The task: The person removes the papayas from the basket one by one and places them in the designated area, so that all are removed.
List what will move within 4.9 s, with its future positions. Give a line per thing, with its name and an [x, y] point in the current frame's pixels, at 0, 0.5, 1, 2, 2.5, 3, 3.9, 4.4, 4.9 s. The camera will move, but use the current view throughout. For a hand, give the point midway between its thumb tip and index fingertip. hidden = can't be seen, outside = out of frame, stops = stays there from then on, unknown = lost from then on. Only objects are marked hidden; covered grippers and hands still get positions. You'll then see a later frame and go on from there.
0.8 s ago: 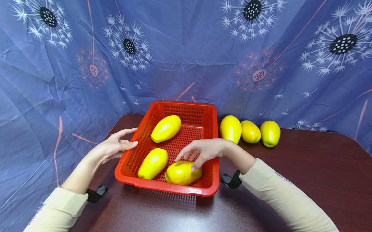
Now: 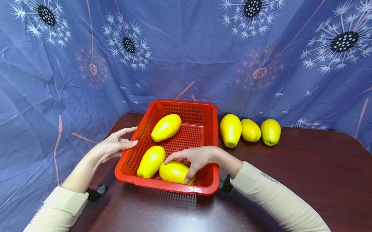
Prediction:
yellow papaya: [177, 173] [175, 172] [173, 171] [178, 159] [195, 146] [219, 141] [241, 160] [243, 163] [244, 163]
right hand: [178, 173] [176, 173] [175, 169] [184, 153] [202, 139] [229, 135] [250, 155] [250, 157] [252, 158]

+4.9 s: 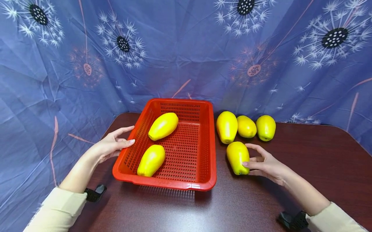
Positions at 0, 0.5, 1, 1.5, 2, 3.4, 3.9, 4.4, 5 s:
yellow papaya: [238, 158] [231, 153] stops
yellow papaya: [152, 160] [152, 160] [152, 160] [152, 160] [152, 160] [155, 168] [153, 166] [148, 162] [148, 150]
right hand: [248, 154] [248, 156] [253, 145] [223, 120] [175, 125] [151, 166] [150, 165] [146, 158] [149, 143]

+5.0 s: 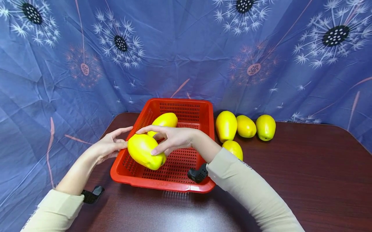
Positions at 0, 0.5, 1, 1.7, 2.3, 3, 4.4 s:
yellow papaya: [146, 151] [155, 138] [164, 131] [190, 123] [213, 121] [246, 123] [265, 148]
right hand: [147, 144] [158, 129] [167, 121] [195, 112] [221, 111] [256, 113] [277, 139]

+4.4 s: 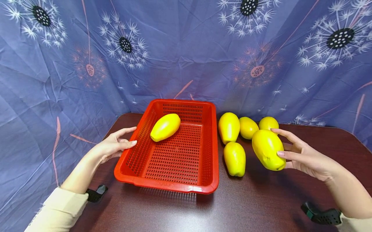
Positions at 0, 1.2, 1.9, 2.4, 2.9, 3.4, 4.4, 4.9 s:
yellow papaya: [269, 150] [258, 158] stops
right hand: [280, 141] [264, 151] [265, 150] [265, 150] [268, 149] [282, 144] [259, 126] [240, 120]

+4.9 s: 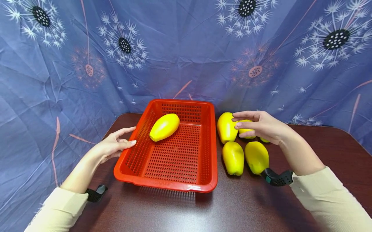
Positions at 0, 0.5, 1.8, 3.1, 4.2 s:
yellow papaya: [164, 127] [164, 127] [164, 127] [159, 132] [160, 137]
right hand: [238, 120] [215, 116] [176, 115] [161, 124] [157, 130]

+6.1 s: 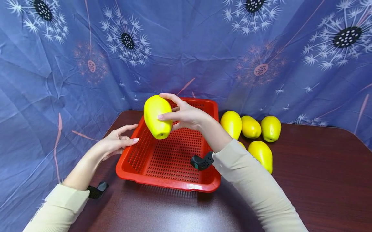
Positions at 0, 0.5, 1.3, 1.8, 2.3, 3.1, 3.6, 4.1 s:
yellow papaya: [158, 117] [174, 111] [214, 114] [247, 121] [285, 129] [300, 154] [291, 162] [289, 159]
right hand: [162, 106] [181, 100] [224, 101] [260, 111] [301, 121] [312, 145] [302, 153] [299, 150]

